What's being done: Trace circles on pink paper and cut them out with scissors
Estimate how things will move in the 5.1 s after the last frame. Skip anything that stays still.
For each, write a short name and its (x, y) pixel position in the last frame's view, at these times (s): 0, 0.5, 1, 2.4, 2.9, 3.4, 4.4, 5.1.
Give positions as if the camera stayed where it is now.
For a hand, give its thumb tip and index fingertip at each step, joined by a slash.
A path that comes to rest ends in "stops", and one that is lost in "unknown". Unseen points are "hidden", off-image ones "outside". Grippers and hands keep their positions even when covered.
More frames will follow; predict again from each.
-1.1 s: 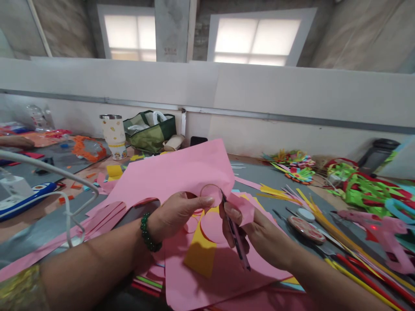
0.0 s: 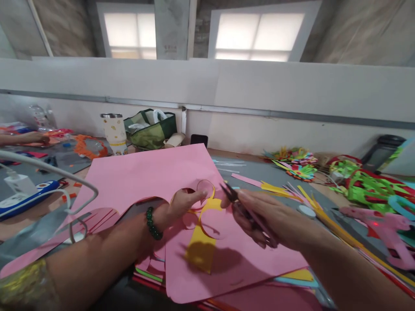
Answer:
large pink paper sheet: (149, 177) (161, 181) (159, 180) (147, 182) (155, 180) (163, 179) (169, 174) hidden
dark scissors: (241, 208) (229, 201) (229, 202) (231, 207) (229, 204) (228, 204) (229, 208) (246, 196)
right hand: (238, 191)/(231, 208) (225, 189)/(225, 210) (224, 189)/(224, 209) (226, 190)/(221, 210) (224, 190)/(224, 209) (222, 188)/(226, 209) (222, 194)/(228, 215) (241, 186)/(232, 203)

